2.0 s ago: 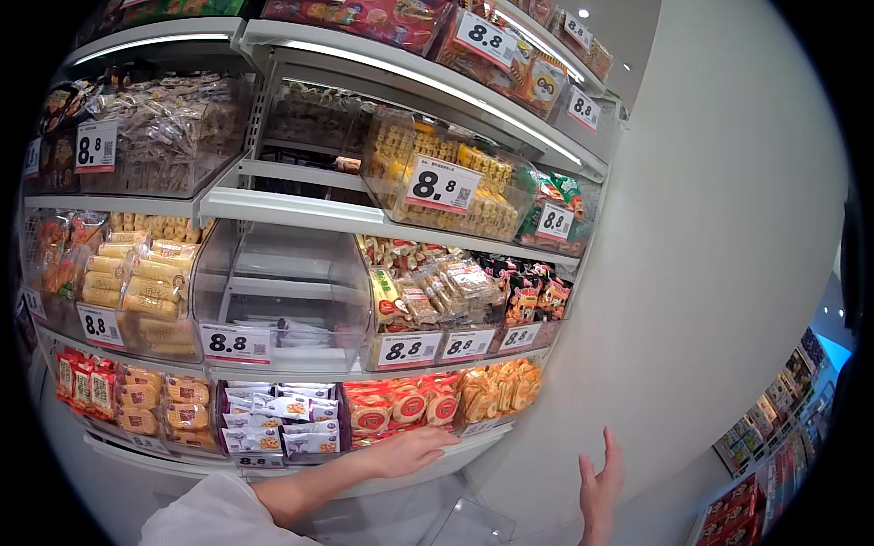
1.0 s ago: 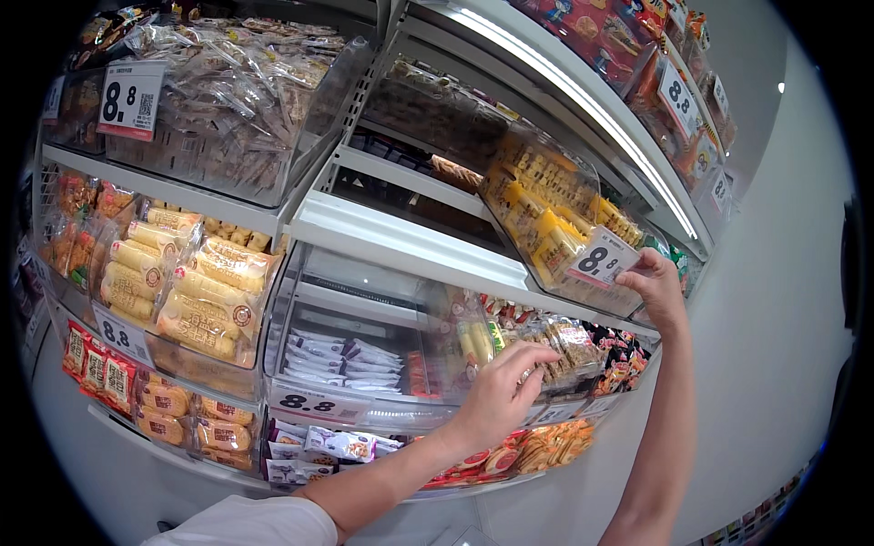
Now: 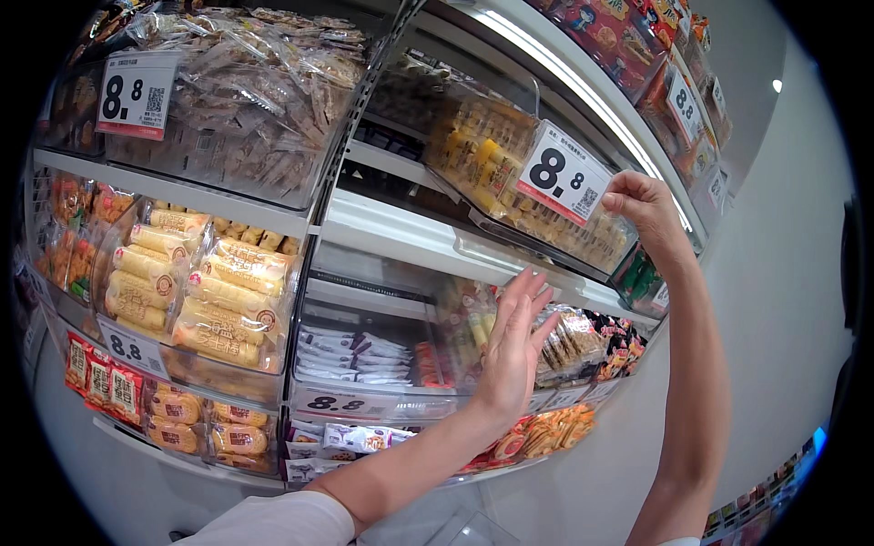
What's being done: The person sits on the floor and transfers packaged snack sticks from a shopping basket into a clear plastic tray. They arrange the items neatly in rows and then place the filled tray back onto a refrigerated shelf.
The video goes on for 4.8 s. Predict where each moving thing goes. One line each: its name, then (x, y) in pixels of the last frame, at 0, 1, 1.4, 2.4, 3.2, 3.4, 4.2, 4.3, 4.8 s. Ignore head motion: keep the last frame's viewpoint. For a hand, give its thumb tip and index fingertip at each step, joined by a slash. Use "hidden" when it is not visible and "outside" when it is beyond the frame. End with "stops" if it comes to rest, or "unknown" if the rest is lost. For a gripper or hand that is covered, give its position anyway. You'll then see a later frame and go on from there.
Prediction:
clear plastic tray of yellow snack packets: (526, 184) (550, 190) (660, 327) outside outside outside outside outside outside
left hand: (520, 295)/(529, 272) (505, 267)/(564, 232) unknown
right hand: (599, 200)/(603, 202) (635, 247)/(637, 216) (712, 451)/(742, 431) outside outside outside outside outside outside

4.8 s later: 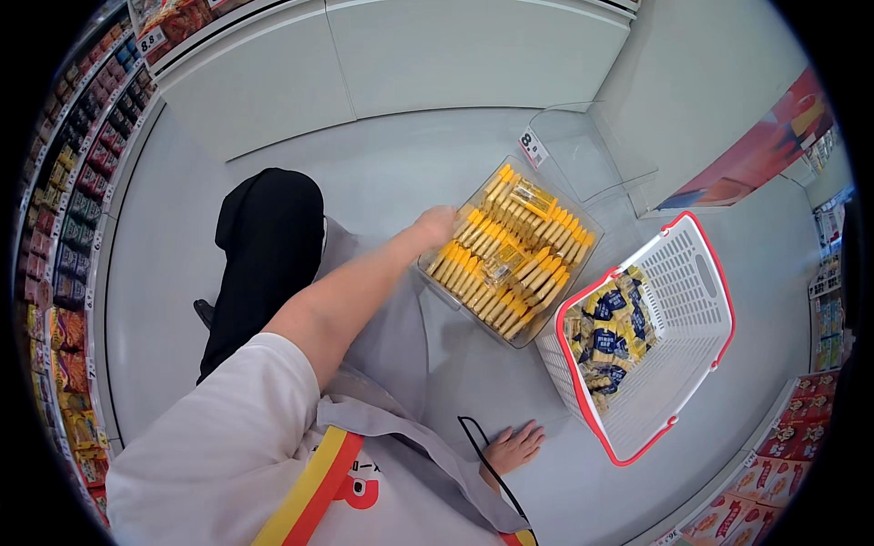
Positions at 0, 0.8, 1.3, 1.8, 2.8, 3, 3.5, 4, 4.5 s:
clear plastic tray of yellow snack packets: (511, 251) (518, 256) (511, 265) (511, 266) stops
yellow snack stick packet with barcode: (533, 199) (533, 199) (533, 199) (533, 199) (533, 199) (533, 199) (533, 199) (526, 220) (495, 286)
bunch of yellow snack stick packets: (544, 276) (544, 276) (544, 276) (536, 264) (473, 240) stops
left hand: (450, 225)/(453, 219) (454, 239)/(457, 238) (439, 271)/(440, 267) (446, 275)/(443, 267) (442, 243)/(453, 232) (445, 221)/(460, 205) (466, 304)/(493, 280) (460, 304)/(486, 284) (490, 299)/(502, 287)
right hand: (511, 428)/(536, 422) (516, 429)/(534, 423) (493, 285)/(516, 272) (526, 294)/(554, 282) (460, 270)/(517, 253) (456, 264)/(507, 246) (517, 279)/(526, 270) (527, 250)/(541, 235) (494, 299)/(502, 296)

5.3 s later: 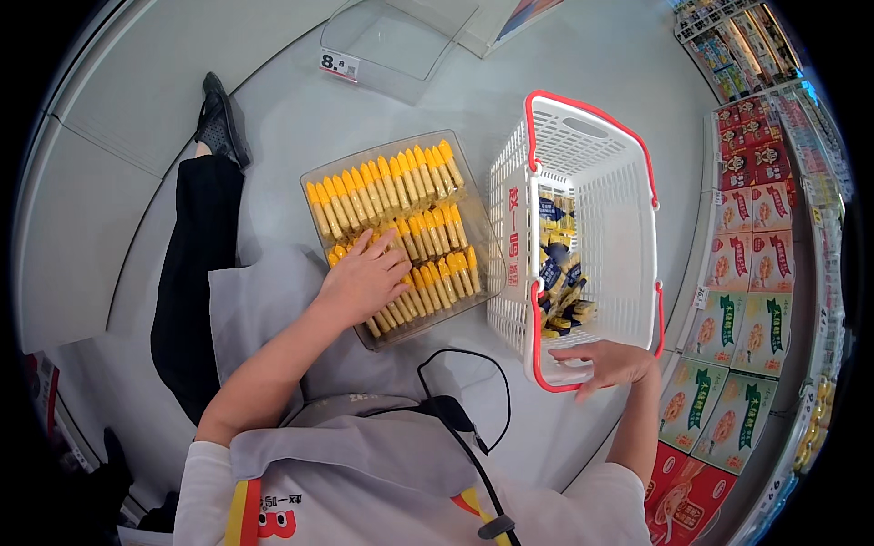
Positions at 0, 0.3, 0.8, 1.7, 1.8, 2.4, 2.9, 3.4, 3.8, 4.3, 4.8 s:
blue and yellow snack packets: hidden hidden (559, 236) hidden hidden (449, 209) (430, 237) (409, 243) stops
left hand: (408, 287)/(405, 266) (405, 284)/(405, 264) (409, 287)/(407, 270) (446, 275)/(442, 245) (443, 270)/(441, 242) (444, 262)/(437, 236) (417, 286)/(413, 252) (407, 281)/(421, 248) (421, 285)/(431, 253) stops
right hand: (571, 394)/(553, 347) (552, 275)/(561, 246) (553, 250)/(561, 234) (492, 207)/(511, 181) (519, 210)/(539, 181) (439, 215)/(447, 201) (424, 240)/(439, 231) (419, 296)/(421, 278) (540, 197)/(550, 192) (547, 193)/(550, 198) (547, 201)/(557, 199)

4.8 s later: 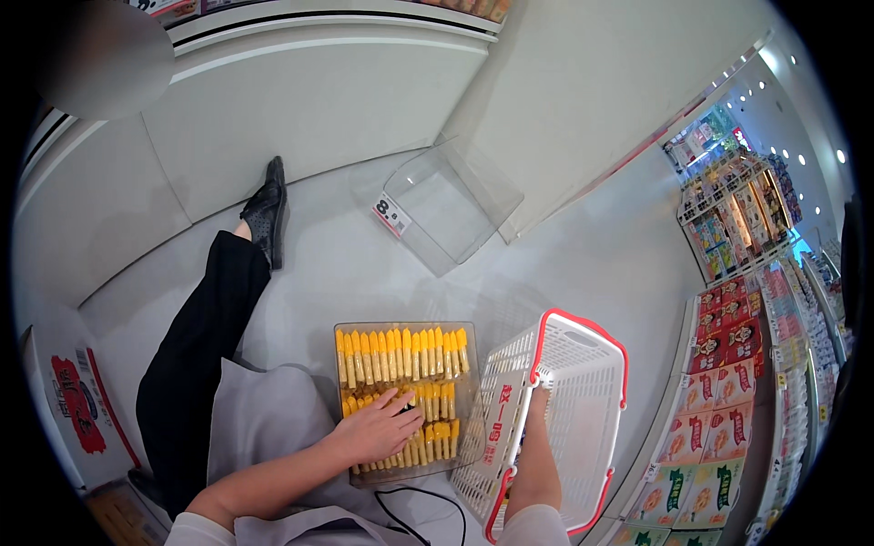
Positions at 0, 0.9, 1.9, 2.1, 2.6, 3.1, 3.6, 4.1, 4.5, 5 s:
blue and yellow snack packets: hidden (448, 418) (433, 430) stops
blue and yellow snack packets: hidden hidden hidden hidden hidden hidden (461, 400) (449, 396) (440, 408) (440, 408)
right hand: (524, 382)/(533, 380) (448, 426)/(477, 393) (515, 418)/(522, 406) (484, 412)/(494, 397) (508, 376)/(518, 378) (499, 389)/(506, 393) (454, 417)/(474, 407) (434, 408)/(439, 399) (535, 419)/(542, 405) (500, 436)/(505, 413)

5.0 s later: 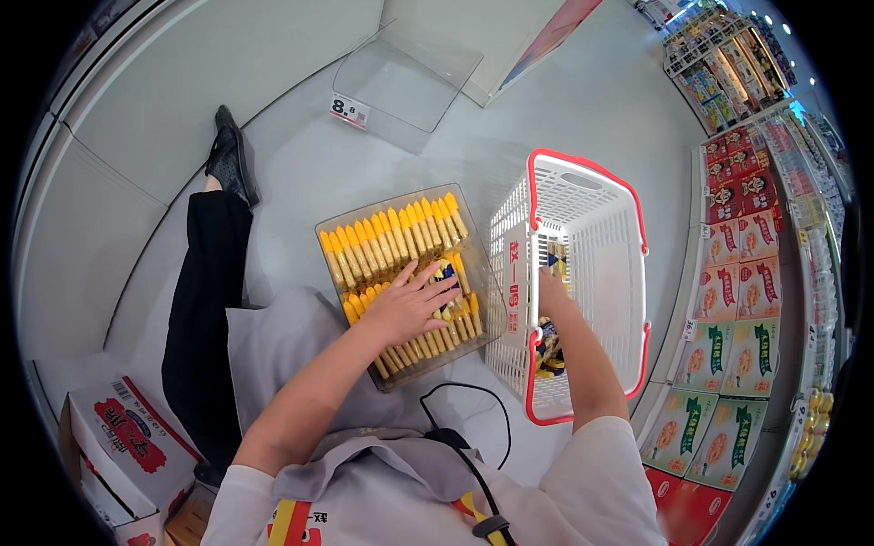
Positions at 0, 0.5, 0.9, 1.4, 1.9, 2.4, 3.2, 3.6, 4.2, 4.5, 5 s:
blue and yellow snack packets: hidden (552, 309) (475, 278) (494, 295) (469, 276) stops
bunch of blue and yellow snack packets: hidden hidden hidden hidden hidden hidden (567, 293) (552, 289) (600, 286) (453, 335) (398, 335)
left hand: (447, 325)/(455, 289) (451, 317)/(455, 288) (441, 300)/(451, 277) (443, 305)/(471, 285) (416, 308)/(432, 288) (419, 339)/(438, 307) (395, 325)/(404, 306) (397, 326)/(407, 307) (421, 325)/(429, 299) (440, 356)/(451, 342) (353, 296)/(404, 289)
right hand: (527, 307)/(527, 281) (550, 327)/(567, 310) (477, 294)/(492, 281) (494, 307)/(499, 293) (463, 288)/(478, 272) (463, 325)/(472, 301) (562, 294)/(565, 291) (543, 293)/(561, 283) (638, 268)/(621, 259) (495, 286)/(481, 270) (390, 338)/(404, 290)

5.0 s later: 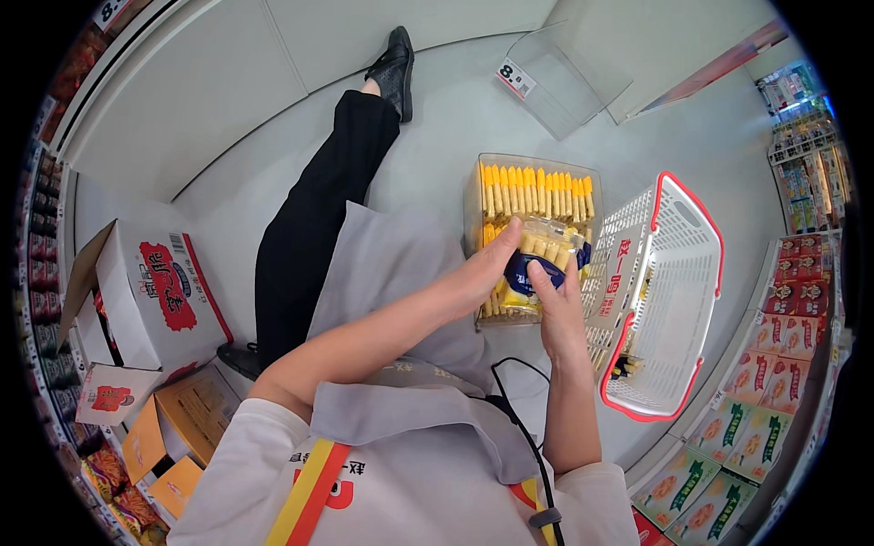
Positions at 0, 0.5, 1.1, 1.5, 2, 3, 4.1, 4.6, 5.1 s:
bunch of blue and yellow snack packets: (538, 263) (498, 306) (520, 307) (529, 304) (529, 304) (529, 304) hidden hidden hidden
bunch of blue and yellow snack packets: hidden hidden hidden hidden (611, 332) (643, 340) (555, 299) (560, 299) (562, 296)
left hand: (511, 216)/(544, 233) (503, 219)/(508, 208) (498, 315)/(525, 279) (493, 306)/(525, 276) (490, 305)/(523, 275) (497, 317)/(509, 297) (532, 291)/(546, 283) (533, 322)/(533, 317) (535, 293)/(545, 285)
right hand: (534, 262)/(547, 232) (509, 311)/(496, 284) (522, 325)/(521, 305) (608, 361)/(607, 346) (610, 337)/(615, 323) (645, 350)/(658, 341) (574, 314)/(577, 318) stops

